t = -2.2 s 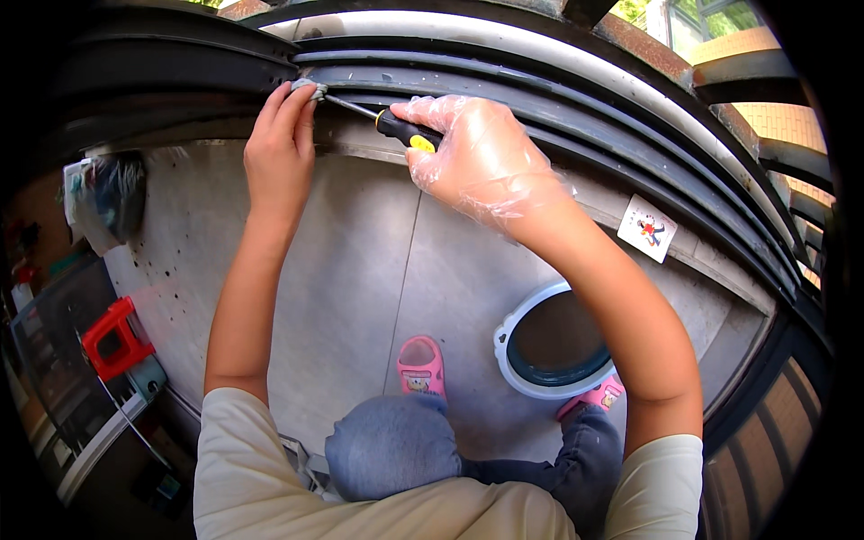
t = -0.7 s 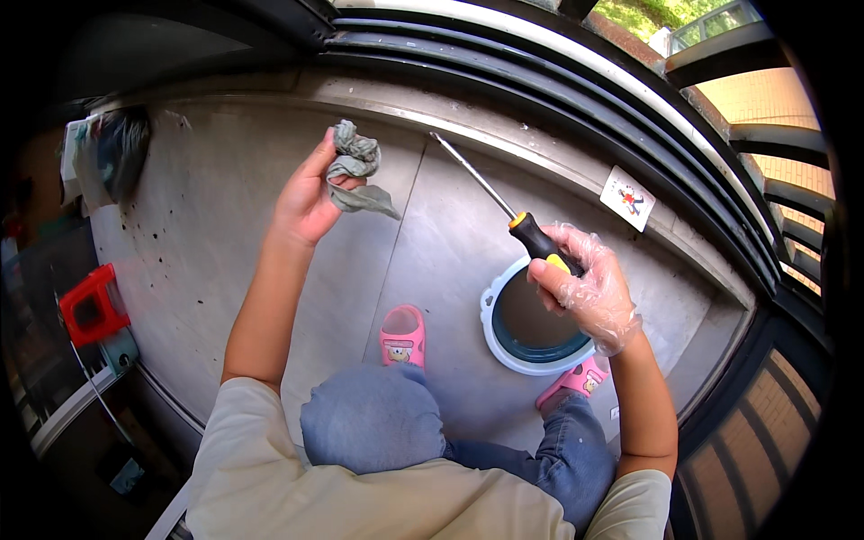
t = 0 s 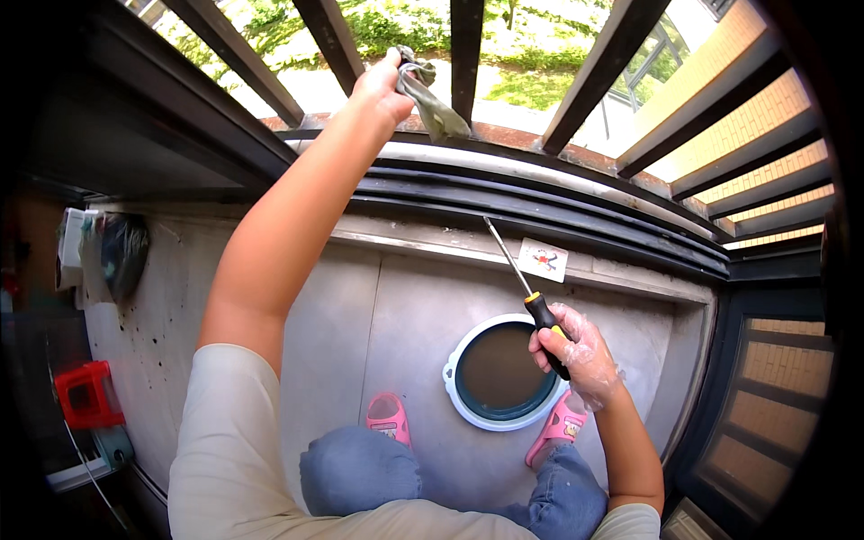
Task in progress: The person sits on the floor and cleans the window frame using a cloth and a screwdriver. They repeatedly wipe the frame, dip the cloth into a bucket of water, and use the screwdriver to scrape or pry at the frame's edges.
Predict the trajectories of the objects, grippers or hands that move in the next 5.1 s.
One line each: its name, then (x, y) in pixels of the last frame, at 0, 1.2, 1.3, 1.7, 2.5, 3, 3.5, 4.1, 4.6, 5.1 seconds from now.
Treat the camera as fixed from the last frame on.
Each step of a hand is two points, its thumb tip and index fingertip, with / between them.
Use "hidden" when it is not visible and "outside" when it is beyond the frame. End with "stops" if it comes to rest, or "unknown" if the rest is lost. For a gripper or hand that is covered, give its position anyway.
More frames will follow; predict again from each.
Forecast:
grey-green cloth: (425, 94) (393, 170) (435, 210) (546, 406) (506, 361) (488, 376) (504, 365) (513, 368) (499, 366) (494, 370)
black and yellow screwdriver: (533, 298) (646, 384) (637, 404) (599, 446) (591, 453) stops
left hand: (390, 44)/(402, 53) (392, 144)/(398, 122) (412, 207)/(421, 185) (513, 395)/(525, 382) (490, 367)/(483, 358) (489, 345)/(496, 346) (510, 347)/(509, 347) (515, 370)/(511, 363) (496, 345)/(495, 349) (504, 343)/(514, 341)
right hand: (540, 333)/(534, 320) (634, 406)/(643, 393) (624, 420)/(634, 412) (589, 453)/(598, 453) (516, 368)/(519, 354) (509, 365)/(508, 356) (519, 352)/(521, 342) (501, 388)/(496, 360) (505, 363)/(505, 354) (492, 361)/(493, 357)

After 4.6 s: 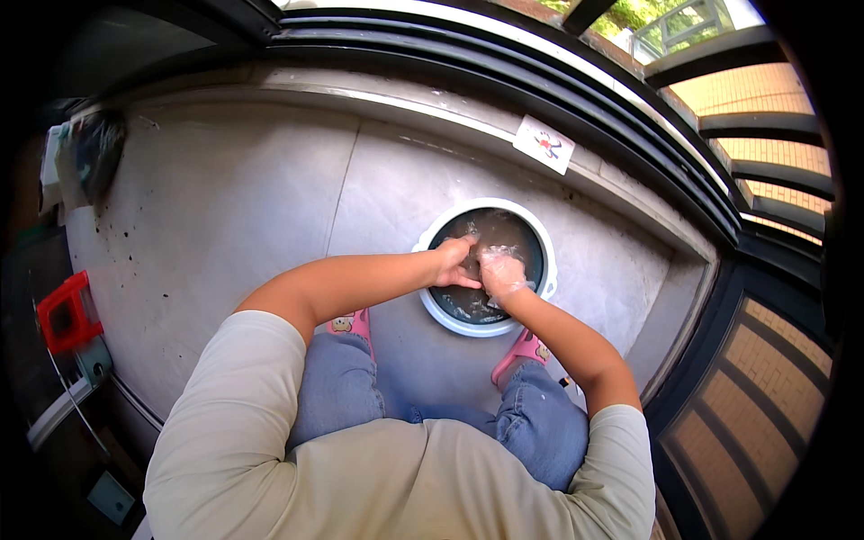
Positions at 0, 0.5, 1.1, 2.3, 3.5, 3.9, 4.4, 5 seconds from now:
grey-green cloth: (478, 263) (472, 265) (485, 262) (497, 280) (487, 246) (488, 233) (483, 214) (441, 200)
left hand: (477, 239)/(476, 245) (487, 237)/(498, 238) (473, 275)/(478, 250) (506, 287)/(483, 274) (482, 227)/(472, 242) (505, 232)/(495, 220) (482, 212)/(477, 206) (440, 177)/(426, 183)
right hand: (485, 261)/(486, 251) (471, 252)/(472, 248) (489, 262)/(486, 246) (471, 302)/(490, 308) (478, 269)/(489, 238) (509, 247)/(502, 230) (499, 222)/(499, 201) (490, 206)/(479, 199)

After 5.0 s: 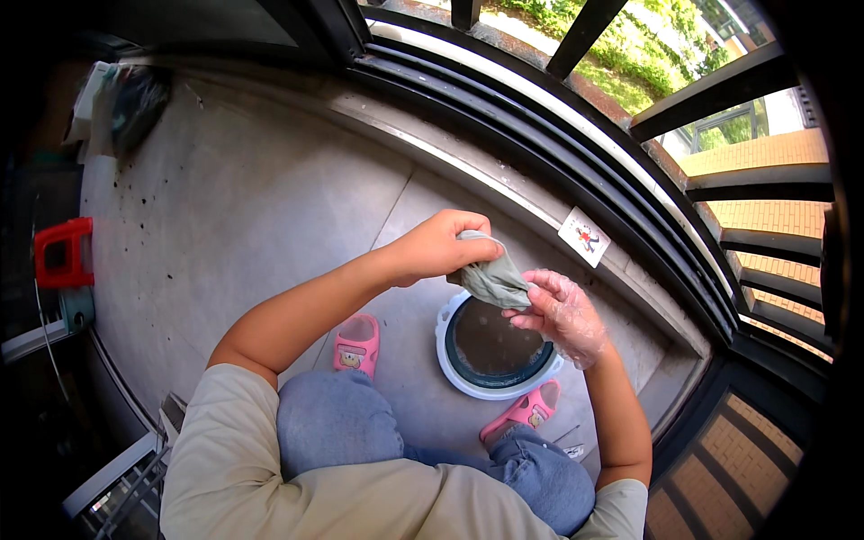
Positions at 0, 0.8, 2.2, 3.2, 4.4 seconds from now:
grey-green cloth: (490, 274) (335, 138) hidden (347, 38) outside
left hand: (496, 255)/(482, 256) (336, 110)/(343, 114) unknown
right hand: (533, 289)/(520, 277) (505, 280)/(508, 256) unknown

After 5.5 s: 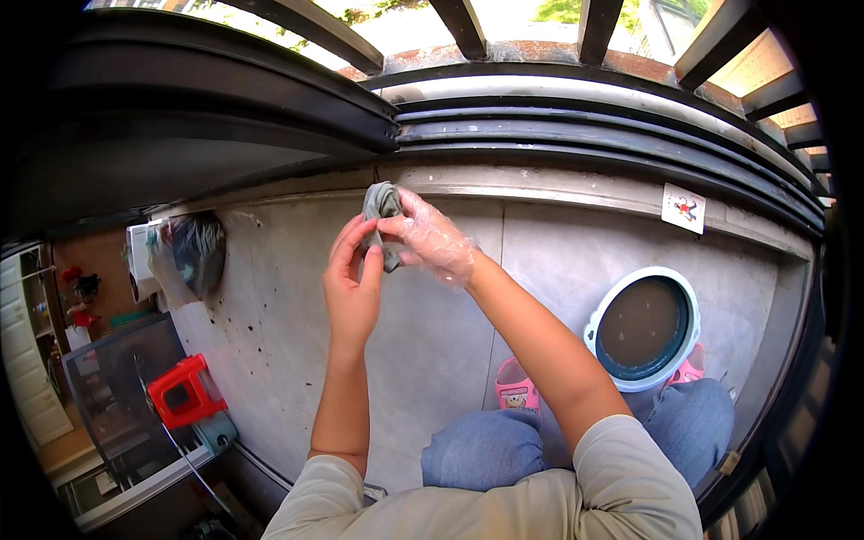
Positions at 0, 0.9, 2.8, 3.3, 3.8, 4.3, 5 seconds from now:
grey-green cloth: (383, 219) (379, 136) (344, 155) (364, 163) (491, 309) (572, 299) (738, 321)
black and yellow screwdriver: hidden hidden hidden hidden hidden (696, 402) (760, 348)
left hand: (376, 248)/(375, 224) (397, 293)/(402, 283) (427, 340)/(434, 329) (420, 338)/(423, 322) (476, 282)/(502, 283) (578, 263)/(591, 277) (749, 302)/(742, 307)
right hand: (381, 217)/(377, 202) (382, 148)/(386, 134) (345, 154)/(346, 140) (361, 163)/(367, 148) (624, 307)/(607, 293) (699, 420)/(701, 419) (746, 353)/(747, 336)

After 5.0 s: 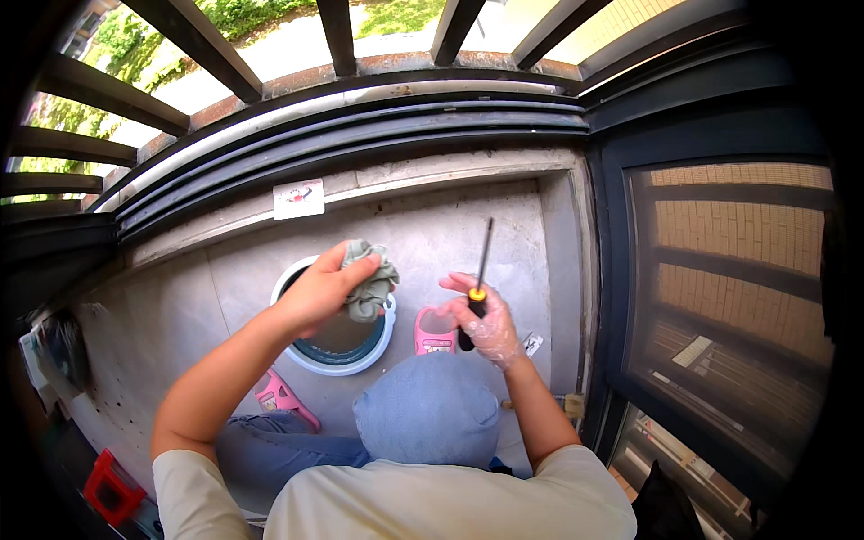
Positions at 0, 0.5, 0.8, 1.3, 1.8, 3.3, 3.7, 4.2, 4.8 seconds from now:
grey-green cloth: (367, 279) (403, 260) (453, 221) (477, 222) (481, 160) (572, 124) (574, 132) stops
black and yellow screwdriver: (478, 292) (468, 255) (543, 210) (543, 201) (538, 249) (564, 177) (583, 195) (601, 170) (627, 150)
left hand: (371, 256)/(379, 263) (402, 246)/(400, 250) (412, 223)/(400, 212) (485, 215)/(470, 212) (489, 167)/(488, 155) (558, 128)/(568, 116) (551, 141)/(563, 139) (556, 146)/(565, 141) (553, 152)/(567, 140)
right hand: (454, 303)/(451, 284) (443, 267)/(447, 253) (516, 215)/(522, 206) (521, 206)/(523, 201) (523, 270)/(524, 247) (556, 181)/(550, 176) (581, 199)/(569, 191) (608, 166)/(588, 162) (634, 188)/(646, 163)

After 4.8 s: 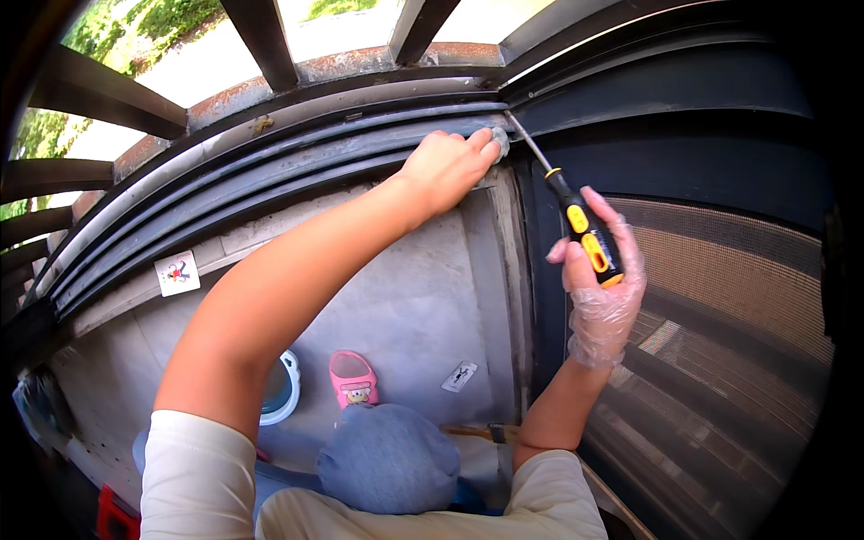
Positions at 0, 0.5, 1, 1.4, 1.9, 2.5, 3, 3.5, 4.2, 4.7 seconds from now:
grey-green cloth: (495, 142) (492, 143) (498, 143) (494, 135) (498, 137) (488, 135) (499, 138) (469, 140) (448, 146) (366, 159)
black and yellow screwdriver: (559, 185) (558, 175) (553, 168) (551, 162) (547, 159) (545, 157) (535, 163) (535, 170) (524, 167) (461, 181)
left hand: (464, 169)/(486, 151) (466, 155)/(492, 136) (468, 165)/(493, 139) (476, 167)/(492, 138) (471, 163)/(487, 151) (468, 149)/(471, 129) (474, 158)/(488, 143) (448, 165)/(458, 150) (405, 164)/(412, 159) (322, 186)/(338, 165)
right hand: (565, 244)/(591, 201) (570, 190)/(584, 177) (539, 160)/(559, 149) (550, 167)/(564, 157) (555, 166)/(570, 153) (544, 168)/(561, 153) (542, 196)/(555, 160) (540, 202)/(558, 166) (536, 197)/(545, 163) (501, 209)/(490, 181)

